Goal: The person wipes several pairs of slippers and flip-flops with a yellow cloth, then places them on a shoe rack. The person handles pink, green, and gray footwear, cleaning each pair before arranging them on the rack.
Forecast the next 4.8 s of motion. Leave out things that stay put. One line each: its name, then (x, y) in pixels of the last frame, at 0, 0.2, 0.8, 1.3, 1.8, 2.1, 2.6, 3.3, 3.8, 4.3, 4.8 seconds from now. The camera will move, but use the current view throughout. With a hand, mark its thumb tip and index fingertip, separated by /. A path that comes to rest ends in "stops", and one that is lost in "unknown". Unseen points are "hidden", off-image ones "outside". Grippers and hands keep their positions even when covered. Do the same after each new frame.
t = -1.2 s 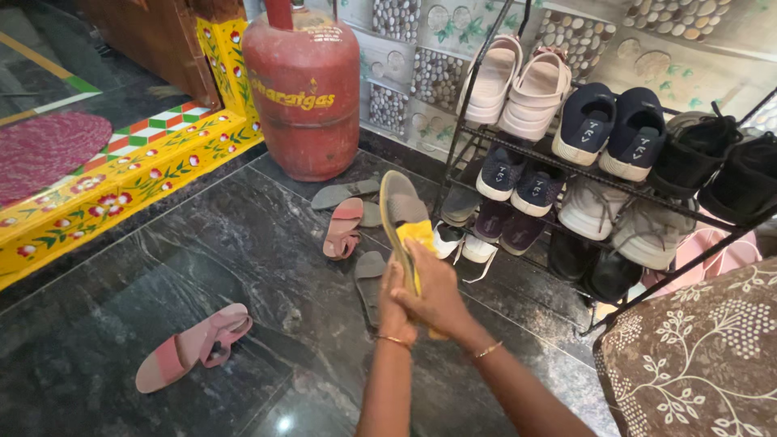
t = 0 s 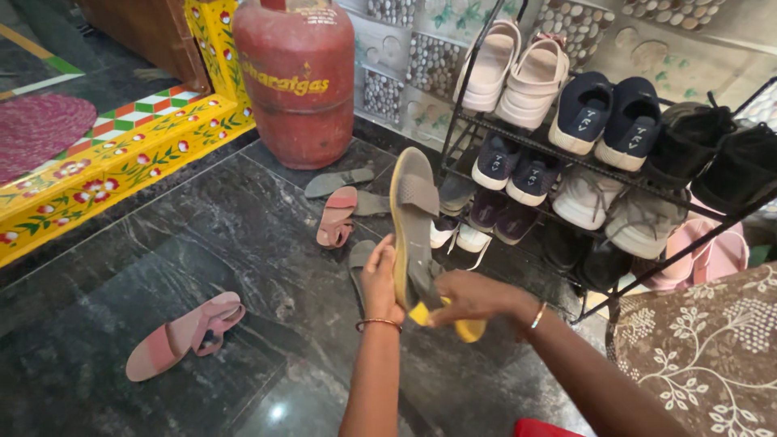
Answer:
gray strappy sandal: (415, 231) (411, 234) (459, 247) (398, 225) (436, 243) (424, 264) (349, 285) (335, 293) (372, 272) (373, 277) (435, 286)
gray strappy sandal: (361, 267) (361, 267) (361, 267) (361, 267) (361, 267) (361, 267) (361, 267) (370, 243) (395, 239) (403, 245) (474, 261)
yellow cloth: (452, 320) (496, 245) (476, 184) (424, 248) (462, 226) (428, 234) (393, 326) (410, 321) stops
left hand: (387, 249)/(393, 238) (389, 249)/(397, 242) (447, 260)/(449, 248) (384, 245)/(394, 232) (422, 255)/(431, 246) (418, 256)/(437, 267) (349, 272)/(361, 267) (341, 298)/(330, 290) (373, 288)/(356, 284) (375, 300)/(371, 306) (422, 310)/(418, 311)
right hand: (436, 323)/(447, 304) (477, 241)/(476, 224) (443, 198)/(455, 189) (443, 265)/(435, 254) (458, 239)/(459, 211) (433, 246)/(436, 215) (387, 292)/(380, 278) (368, 294)/(388, 278) (408, 285)/(414, 271) (412, 291)/(411, 289) (469, 320)/(472, 317)

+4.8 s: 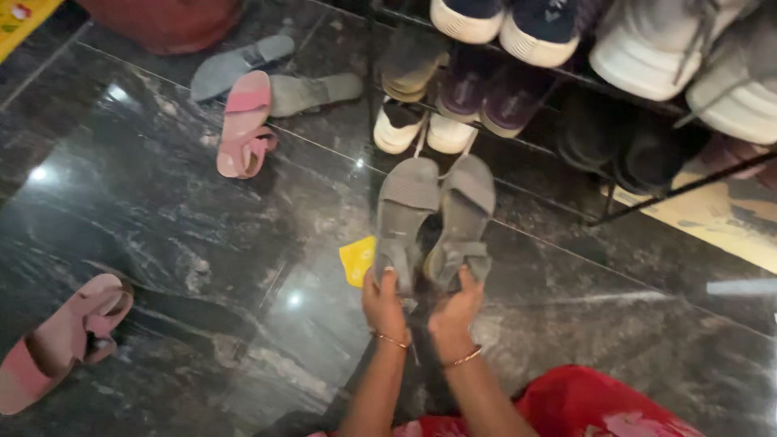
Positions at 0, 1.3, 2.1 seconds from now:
gray strappy sandal: (403, 222) (492, 166) (490, 164)
gray strappy sandal: (463, 221) (545, 174) (539, 171)
left hand: (389, 268)/(385, 263) (490, 174)/(468, 174) (490, 182)/(474, 176)
right hand: (463, 269)/(467, 259) (535, 189)/(551, 176) (535, 191)/(544, 177)

